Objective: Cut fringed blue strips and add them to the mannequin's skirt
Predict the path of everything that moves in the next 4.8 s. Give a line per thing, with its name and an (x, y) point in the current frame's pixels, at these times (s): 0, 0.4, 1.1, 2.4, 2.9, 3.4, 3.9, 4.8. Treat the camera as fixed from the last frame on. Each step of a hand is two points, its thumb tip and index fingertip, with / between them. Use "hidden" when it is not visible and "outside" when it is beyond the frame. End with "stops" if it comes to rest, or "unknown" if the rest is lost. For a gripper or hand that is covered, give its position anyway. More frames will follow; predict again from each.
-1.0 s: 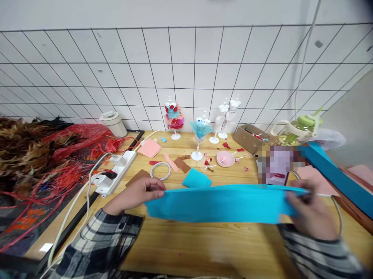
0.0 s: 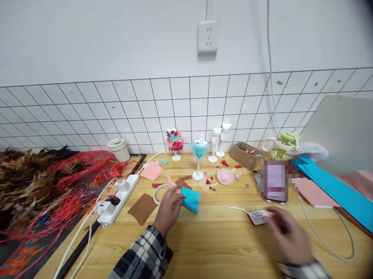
folded blue paper: (190, 199) (194, 202) (194, 207) (195, 231) (191, 220) (181, 223) (183, 222) (185, 222)
black thread snips: hidden (207, 199) (204, 202) (209, 207) (219, 191) (204, 212) (203, 208) (201, 208)
left hand: (181, 200)/(186, 199) (184, 201)/(188, 200) (196, 207)/(191, 201) (196, 236)/(200, 209) (195, 227)/(193, 225) (188, 210)/(188, 205) (189, 208)/(188, 200) (192, 213)/(191, 203)
right hand: (243, 216)/(242, 209) (196, 206)/(197, 193) (198, 202)/(197, 208) (204, 208)/(202, 209) (213, 189)/(210, 190) (200, 201)/(202, 219) (202, 201)/(203, 217) (200, 206)/(204, 218)

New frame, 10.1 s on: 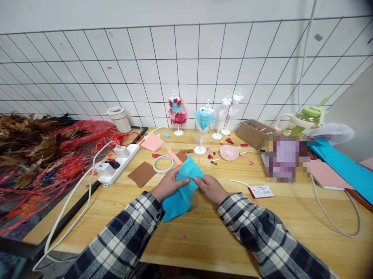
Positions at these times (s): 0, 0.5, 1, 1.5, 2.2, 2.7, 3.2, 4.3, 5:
folded blue paper: (181, 191) (181, 191) (181, 195) (182, 194) (183, 196) (183, 198) (178, 202) (148, 161) (144, 164)
thin blue paper square: hidden hidden hidden hidden hidden hidden (197, 168) (183, 177) (178, 166)
black thread snips: hidden hidden hidden hidden hidden hidden hidden (194, 191) (193, 179)
left hand: (192, 180)/(192, 172) (192, 180)/(192, 170) (194, 183)/(194, 176) (193, 181)/(195, 171) (191, 180)/(190, 164) (193, 182)/(192, 166) (186, 176)/(191, 172) (148, 157)/(143, 151) (173, 167)/(175, 163)
right hand: (192, 179)/(195, 190) (193, 178)/(196, 189) (193, 179)/(194, 189) (194, 178)/(194, 186) (192, 178)/(193, 188) (193, 178)/(192, 186) (203, 170)/(201, 183) (192, 196)/(188, 186) (243, 172)/(242, 174)

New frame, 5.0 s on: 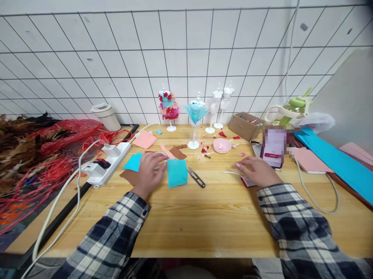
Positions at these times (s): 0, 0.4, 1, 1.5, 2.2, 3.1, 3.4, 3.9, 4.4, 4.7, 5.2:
long white tape strip: (231, 172) (232, 177) stops
short white tape piece: hidden hidden (213, 163) (182, 163) (189, 167) (192, 169) (190, 171) (187, 170) stops
left hand: (166, 164)/(168, 159) (231, 176)/(229, 173) (215, 164)/(217, 165) (178, 166)/(181, 157) (184, 173)/(188, 166) (190, 175)/(195, 172) (189, 175)/(192, 173) (187, 172)/(189, 171) (187, 173)/(189, 174) stops
right hand: (235, 164)/(235, 166) (230, 177)/(231, 180) (235, 182)/(232, 182) (229, 182)/(224, 170) (196, 173)/(191, 173) (193, 169)/(193, 170) (191, 173)/(189, 172) (190, 175)/(184, 171) (191, 174)/(188, 166) (190, 175)/(186, 172) (190, 175)/(188, 174)

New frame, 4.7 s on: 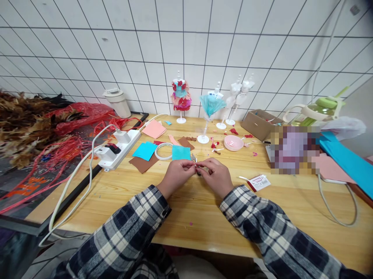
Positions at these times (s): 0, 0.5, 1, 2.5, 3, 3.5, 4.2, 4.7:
left hand: (196, 168)/(199, 167) (196, 168)/(200, 166) (196, 170)/(198, 171) (188, 158)/(184, 163) (193, 166)/(192, 170) (194, 169)/(194, 172) (191, 164)/(192, 167) (202, 172)/(202, 176)
right hand: (198, 168)/(195, 165) (199, 168)/(197, 167) (204, 164)/(204, 165) unknown

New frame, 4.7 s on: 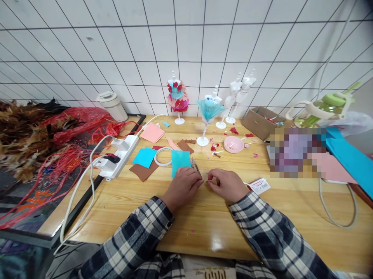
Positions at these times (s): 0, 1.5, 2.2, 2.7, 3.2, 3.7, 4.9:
thin blue paper square: (181, 161) (181, 161) (181, 161) (181, 163) (187, 166) (190, 166) (193, 168)
left hand: (202, 180)/(202, 183) (215, 182)/(212, 177) (219, 184)/(216, 180) (178, 178)/(179, 174) (187, 185)/(186, 183) (190, 183)/(189, 183) (190, 179)/(190, 181)
right hand: (213, 180)/(212, 179) (221, 165)/(219, 166) (230, 162)/(227, 159) (201, 180)/(197, 174) (189, 183)/(191, 182) (195, 180)/(195, 182) (197, 178)/(196, 179)

